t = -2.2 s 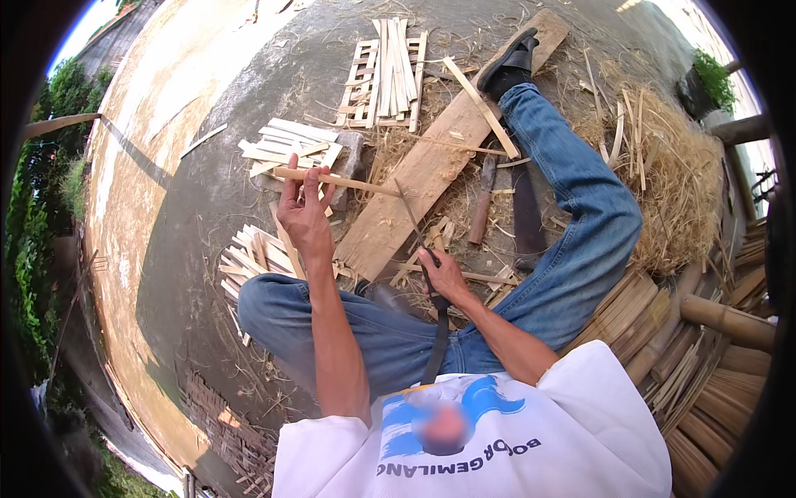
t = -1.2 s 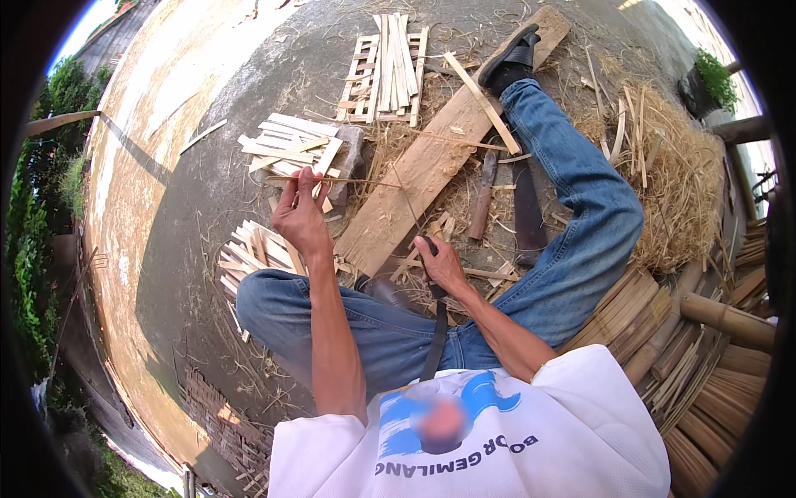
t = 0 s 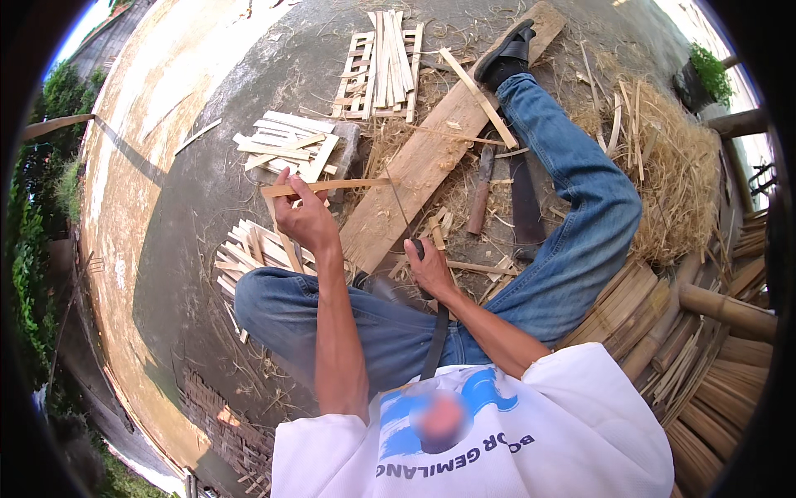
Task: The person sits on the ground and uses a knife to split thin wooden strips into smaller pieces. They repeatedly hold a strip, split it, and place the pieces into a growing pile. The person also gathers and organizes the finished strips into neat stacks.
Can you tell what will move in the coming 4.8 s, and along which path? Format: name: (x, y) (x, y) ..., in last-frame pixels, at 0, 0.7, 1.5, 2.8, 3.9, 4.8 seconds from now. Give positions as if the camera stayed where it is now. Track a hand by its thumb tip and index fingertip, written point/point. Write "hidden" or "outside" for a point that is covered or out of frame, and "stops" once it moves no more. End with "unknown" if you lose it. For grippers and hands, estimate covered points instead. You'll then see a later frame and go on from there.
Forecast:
knife with black handle: (408, 228) (404, 187) (393, 172) (412, 200) (476, 129) (434, 170)
narrow bamboo strip: (327, 186) (329, 189) (390, 157) (365, 175) (420, 155) (405, 188)
left hand: (294, 175)/(289, 166) (295, 158)/(295, 151) (387, 199)/(398, 208) (364, 187)/(386, 180) (399, 245)/(409, 263) (380, 177)/(385, 177)
right hand: (404, 241)/(415, 251) (403, 220)/(422, 223) (425, 203)/(441, 201) (406, 236)/(408, 232) (458, 160)/(468, 159) (417, 203)/(418, 200)

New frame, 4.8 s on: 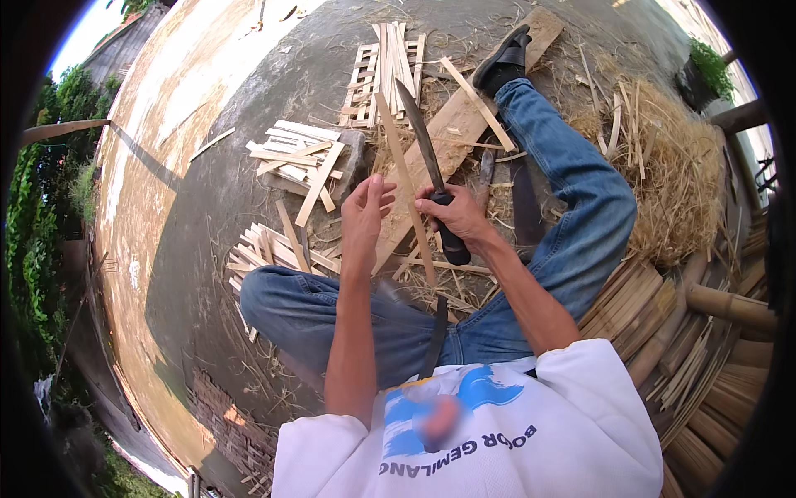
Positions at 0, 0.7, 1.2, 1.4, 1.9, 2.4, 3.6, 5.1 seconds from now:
knife with black handle: (433, 169) (414, 203) (418, 203) (434, 202) (406, 202) (436, 199) (418, 190) (418, 190)
narrow bamboo strip: (407, 187) (356, 162) (350, 159) (350, 156) (354, 156) (352, 153) (394, 220) (409, 233)
left hand: (382, 175)/(388, 177) (342, 158)/(343, 151) (336, 152)/(341, 148) (338, 150)/(340, 142) (344, 152)/(333, 143) (336, 148)/(329, 142) (388, 163)/(394, 154) (412, 179)/(419, 171)
right hand: (417, 200)/(419, 199) (406, 222)/(413, 225) (421, 217)/(426, 222) (433, 217)/(437, 224) (402, 220)/(406, 217) (430, 218)/(435, 223) (410, 259)/(429, 273) (410, 218)/(417, 227)

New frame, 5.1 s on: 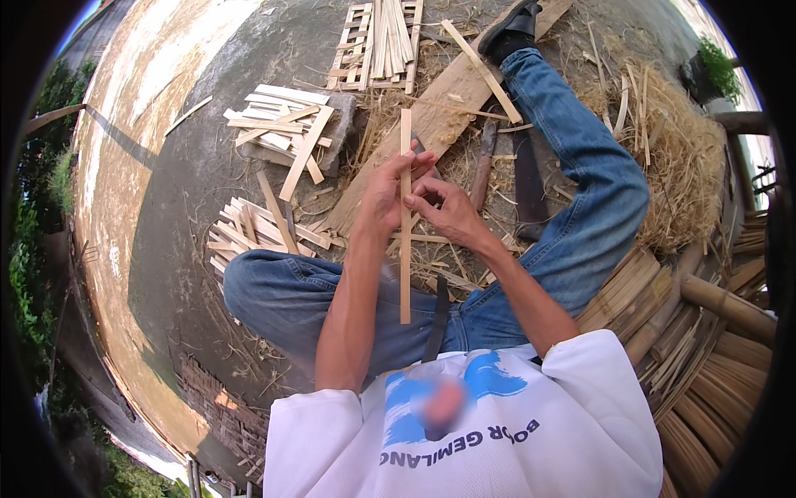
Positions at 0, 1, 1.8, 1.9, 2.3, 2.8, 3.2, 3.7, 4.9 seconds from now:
knife with black handle: (423, 159) (423, 159) (432, 161) (401, 176) (384, 176) (403, 171) (409, 166) (414, 165) (502, 70)
narrow bamboo strip: (405, 214) (441, 153) (356, 169) (348, 175) (347, 178) (357, 172) (358, 172) (360, 168) hidden
left hand: (409, 154)/(415, 145) (425, 181)/(423, 192) (338, 195)/(334, 207) (337, 196)/(332, 208) (338, 193)/(332, 202) (344, 196)/(336, 192) (346, 194)/(336, 190) (345, 188)/(339, 187) (244, 280)/(249, 274)
right hand: (408, 198)/(415, 207) (468, 114)/(468, 121) (426, 194)/(435, 166) (408, 208)/(408, 176) (415, 203)/(409, 173) (416, 205)/(410, 176) (423, 201)/(414, 172) (428, 193)/(420, 166) (496, 118)/(506, 109)

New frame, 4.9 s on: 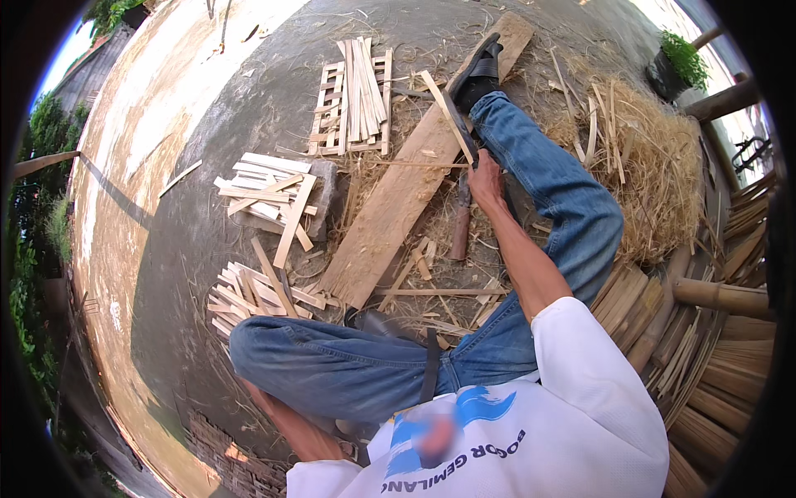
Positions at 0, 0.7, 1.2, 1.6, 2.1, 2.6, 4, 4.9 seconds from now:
knife with black handle: (461, 128) (391, 205) (409, 220) (346, 258) (373, 239) (372, 236) (387, 210) (381, 257)
wide bamboo strip: (448, 117) (315, 227) (306, 224) (305, 230) (300, 233) (300, 233) (325, 218) (331, 226)
left hand: (245, 343)/(249, 337) (293, 215)/(285, 200) (293, 224)/(287, 217) (290, 234)/(286, 230) (282, 235)/(278, 232) (283, 236)/(280, 232) (268, 215)/(273, 220) (280, 234)/(284, 238)
right hand: (466, 166)/(475, 155) (408, 239)/(415, 229) (408, 247)/(418, 238) (365, 276)/(371, 263) (389, 261)/(399, 259) (398, 250)/(409, 250) (380, 239)/(387, 219) (383, 279)/(384, 245)

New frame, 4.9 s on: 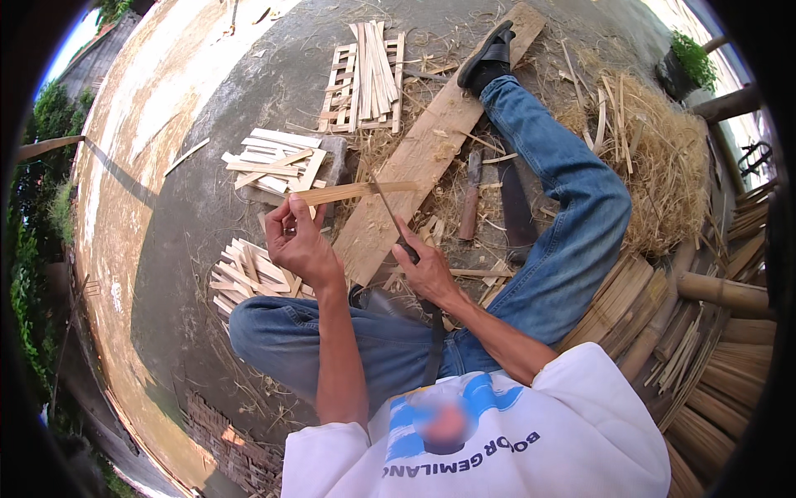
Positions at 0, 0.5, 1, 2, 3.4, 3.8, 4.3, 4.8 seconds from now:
knife with black handle: (397, 227) (427, 227) (359, 228) (414, 224) (411, 216) (423, 210) (427, 223) (425, 163)
wide bamboo strip: (348, 190) (348, 189) (354, 187) (340, 191) (344, 185) (343, 185) (345, 177) (387, 195)
left hand: (295, 198)/(298, 203) (286, 199)/(288, 203) (302, 192)/(302, 190) (284, 188)/(284, 168) (289, 182)/(272, 163) (285, 182)/(276, 163) (345, 171)/(336, 159) (396, 186)/(401, 189)
right hand: (395, 253)/(398, 218) (416, 246)/(422, 220) (376, 256)/(377, 218) (403, 245)/(410, 215) (413, 239)/(415, 211) (416, 237)/(419, 212) (421, 244)/(427, 219) (430, 199)/(442, 199)

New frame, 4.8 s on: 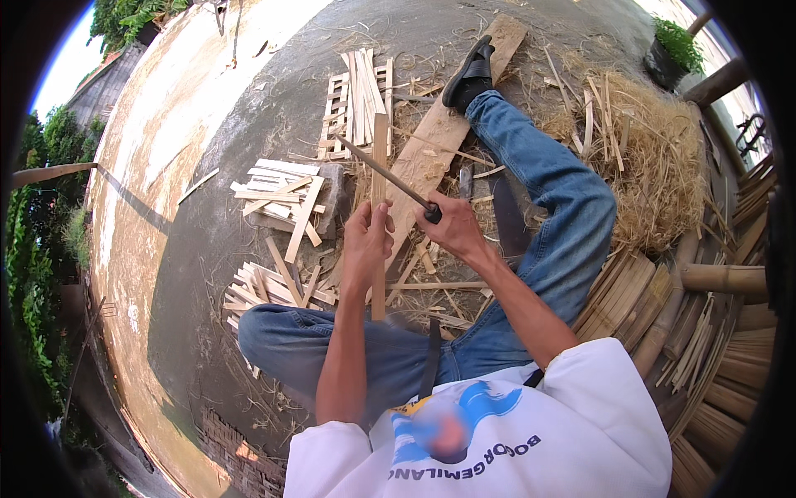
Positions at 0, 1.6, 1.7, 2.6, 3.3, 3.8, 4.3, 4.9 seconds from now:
knife with black handle: (396, 182) (394, 200) stops
wide bamboo strip: (378, 214) (410, 214) (409, 213) (413, 224) (415, 221) (413, 233) (379, 238) (379, 217)
left hand: (385, 205)/(391, 207) (411, 215)/(411, 217) (411, 214)/(412, 217) (416, 221)/(424, 230) (420, 221)/(428, 239) (413, 207)/(428, 221) (349, 200)/(364, 201) (317, 239)/(308, 241)
right hand: (421, 215)/(433, 214) (408, 181)/(408, 186) (406, 181)/(406, 184) (418, 187)/(424, 190) (422, 194)/(427, 199) (430, 185)/(425, 192) (400, 205)/(406, 206) (386, 233)/(383, 233)

